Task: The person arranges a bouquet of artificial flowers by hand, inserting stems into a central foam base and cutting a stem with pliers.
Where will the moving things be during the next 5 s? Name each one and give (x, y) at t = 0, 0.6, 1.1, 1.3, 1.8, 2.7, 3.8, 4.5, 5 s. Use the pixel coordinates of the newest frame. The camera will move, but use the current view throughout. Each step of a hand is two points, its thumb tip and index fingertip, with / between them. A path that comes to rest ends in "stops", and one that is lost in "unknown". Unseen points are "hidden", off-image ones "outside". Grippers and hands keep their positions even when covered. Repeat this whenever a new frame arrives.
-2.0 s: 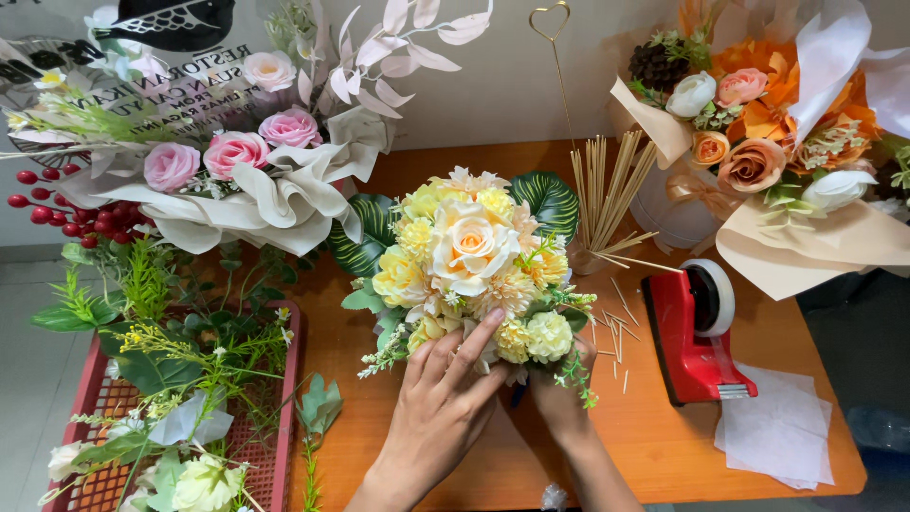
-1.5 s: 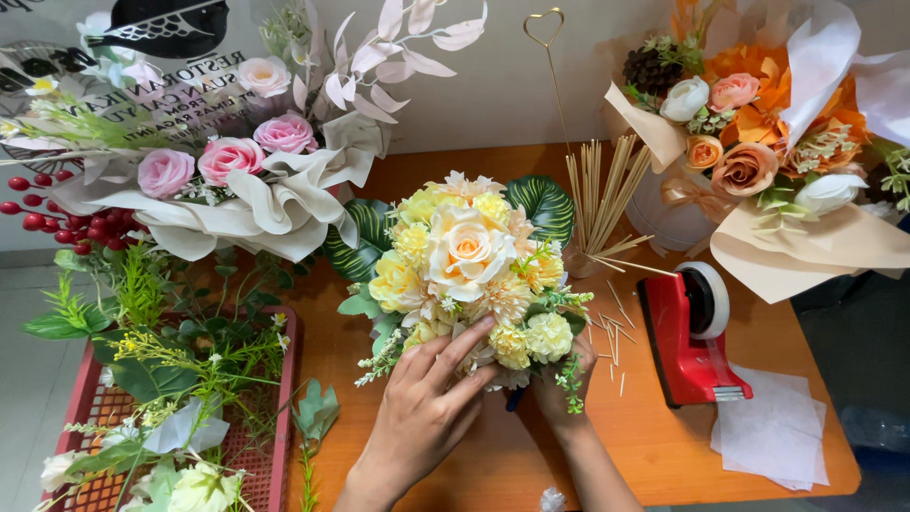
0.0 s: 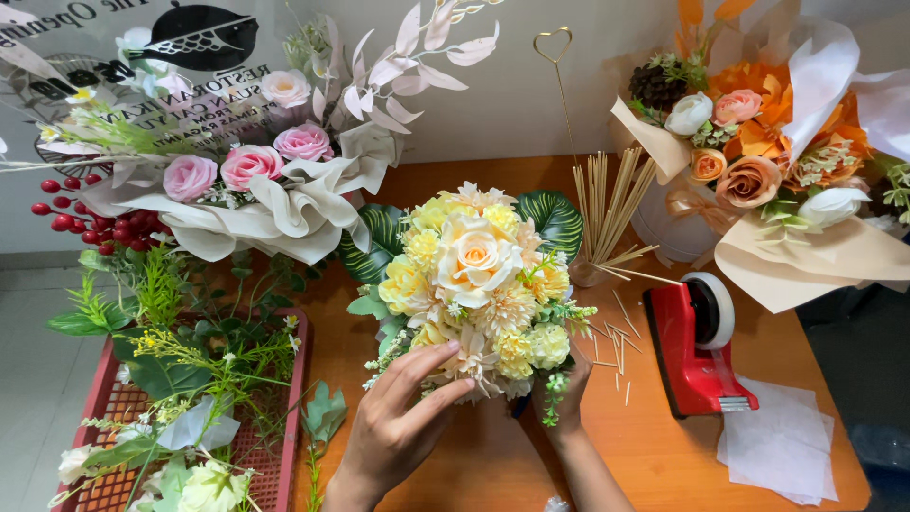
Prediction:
cream hydrangea stem: hidden hidden hidden hidden hidden hidden outside (197, 472) (153, 500)
pale green rose stem: (213, 489) (213, 489) (213, 489) (213, 489) (213, 489) (213, 489) (223, 409) (209, 437) (209, 437)
left hand: (444, 394)/(468, 381) (416, 396)/(435, 382) (388, 400)/(409, 386) (381, 396)/(401, 385) (176, 417)/(190, 399) outside outside outside (176, 506)/(155, 485)
right hand: (528, 343)/(535, 328) (530, 343)/(530, 333) (557, 355)/(560, 330) (569, 336)/(552, 339) (566, 334)/(563, 315) (196, 485)/(185, 480) outside (241, 454)/(233, 450) (204, 471)/(202, 462)

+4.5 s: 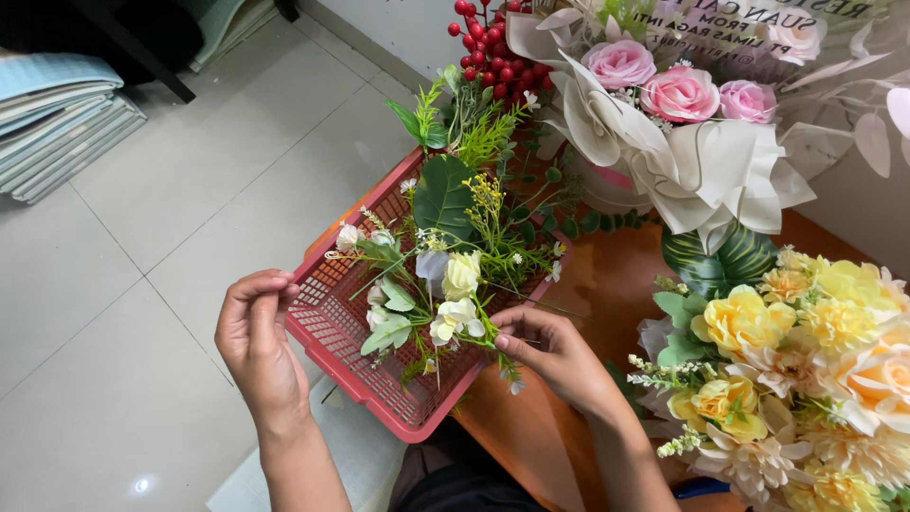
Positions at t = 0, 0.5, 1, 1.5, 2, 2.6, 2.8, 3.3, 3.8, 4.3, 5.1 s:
yellow and peach flower arrangement: (789, 377) (789, 377) (789, 377) (789, 377) (789, 377) (842, 401) (859, 408) (872, 412) (860, 395) stops
cream hydrangea stem: (455, 323) (426, 320) (362, 320) (447, 334) (606, 453) (667, 509) outside outside outside outside outside
left hand: (272, 292)/(284, 287) (447, 344)/(435, 311) (388, 331)/(390, 309) (451, 372)/(441, 303) (598, 377)/(609, 331) (673, 398)/(693, 392) (695, 416)/(718, 417) (762, 425)/(735, 413) (743, 398)/(786, 386) (744, 457)/(730, 444) (725, 385)/(790, 380)
right hand: (497, 340)/(487, 328) (466, 329)/(465, 320) (501, 304)/(503, 286) (474, 357)/(480, 355) (598, 395)/(605, 385) (694, 450)/(698, 439) (711, 470)/(716, 462) outside (811, 472)/(807, 453) (804, 431)/(801, 429) (812, 459)/(815, 448)

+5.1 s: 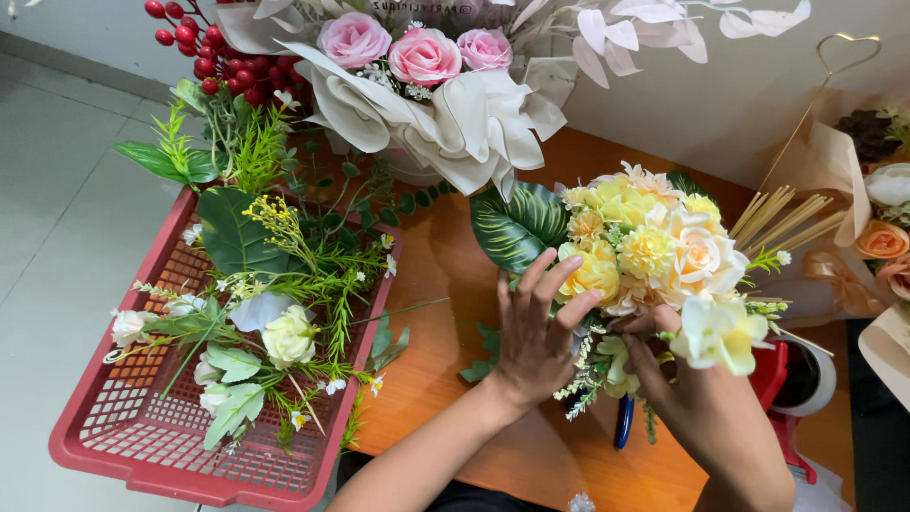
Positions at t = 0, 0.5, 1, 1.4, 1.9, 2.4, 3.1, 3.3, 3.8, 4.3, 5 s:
yellow and peach flower arrangement: (640, 277) (649, 272) (670, 276) (669, 276) (668, 276) (668, 278) (665, 285) (659, 290) (658, 289) (639, 294) (605, 292)
cream hydrangea stem: (719, 334) (617, 351) (604, 353) (627, 370) (670, 328) (648, 341) (702, 329) stops
left hand: (557, 313)/(592, 293) (603, 336)/(583, 299) (602, 353)/(582, 331) (611, 348)/(617, 342) (604, 332)/(598, 321) (595, 330)/(591, 326) (589, 327)/(594, 324) (578, 348)/(588, 340) (577, 351)/(580, 343) (509, 310)/(486, 267) (519, 300)/(496, 248)
right hand: (631, 349)/(630, 339) (616, 358)/(617, 348) (588, 338)/(590, 340) (600, 373)/(614, 347) (618, 340)/(630, 324) (619, 350)/(606, 334) (643, 349)/(654, 349) (713, 367)/(713, 367) (759, 360)/(754, 342) (820, 363)/(804, 348) (742, 354)/(729, 337)

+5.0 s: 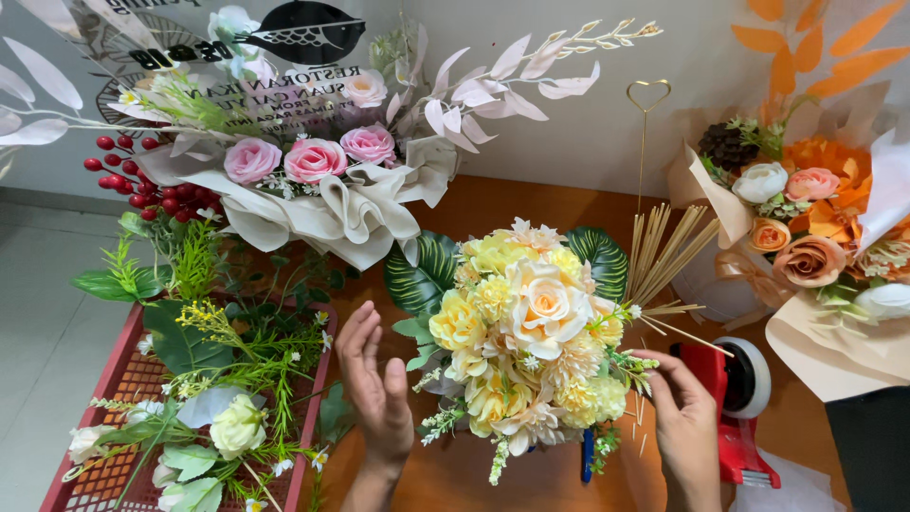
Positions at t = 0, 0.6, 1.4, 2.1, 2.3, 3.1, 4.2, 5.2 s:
left hand: (395, 362)/(376, 317) (476, 369)/(465, 382) (480, 359)/(478, 335) (464, 378)/(463, 325) (463, 377)/(467, 318) (477, 371)/(476, 350) (493, 372)/(494, 319) (482, 385)/(501, 370)
right hand: (649, 369)/(635, 355) (604, 362)/(606, 328) (510, 382)/(524, 352) (511, 416)/(514, 419) (536, 420)/(524, 427) (527, 385)/(503, 321) (524, 384)/(527, 334) (520, 381)/(540, 359)

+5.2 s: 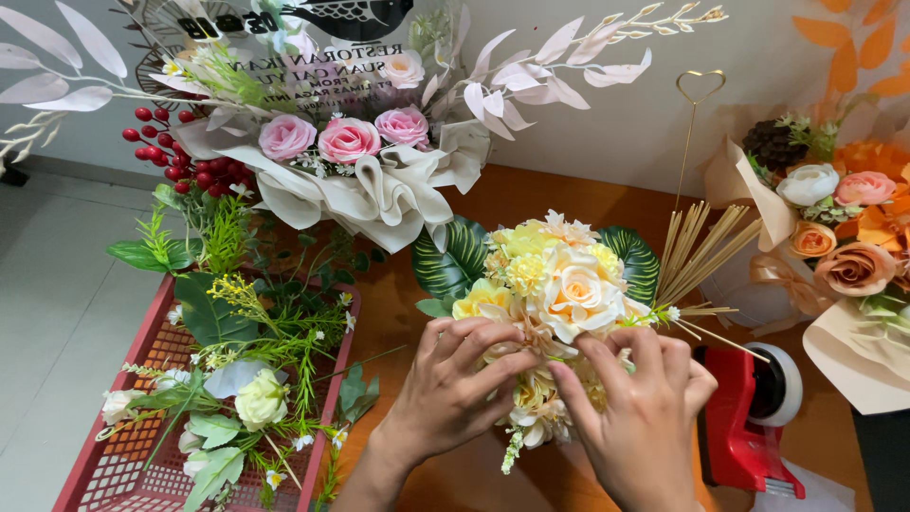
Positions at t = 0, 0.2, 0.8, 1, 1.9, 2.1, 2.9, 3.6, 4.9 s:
left hand: (516, 373)/(537, 359) (513, 356)/(518, 353) (475, 353)/(498, 354) (512, 356)/(531, 343) (495, 328)/(512, 314) (524, 305)/(537, 286) (541, 370)/(534, 344) (516, 377)/(503, 356) (485, 403)/(476, 401)
right hand: (553, 371)/(574, 350) (527, 357)/(543, 346) (583, 370)/(565, 360) (553, 378)/(557, 366) (629, 361)/(616, 348) (700, 315)/(699, 301) (618, 357)/(616, 346) (551, 355)/(563, 366) (656, 411)/(670, 411)

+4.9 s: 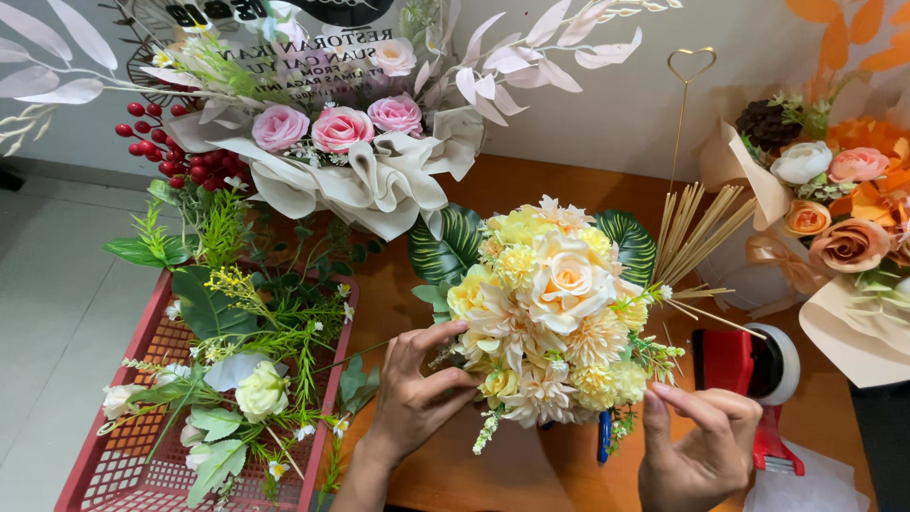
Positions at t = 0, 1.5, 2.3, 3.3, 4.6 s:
left hand: (482, 385)/(473, 383) (540, 397)/(546, 382) (452, 357)/(469, 348) (547, 330)/(561, 297) (460, 263)/(493, 237)
right hand: (652, 387)/(666, 386) (684, 402)/(698, 404) (606, 357)/(620, 318) (582, 359)/(561, 336) (659, 228)/(604, 264)

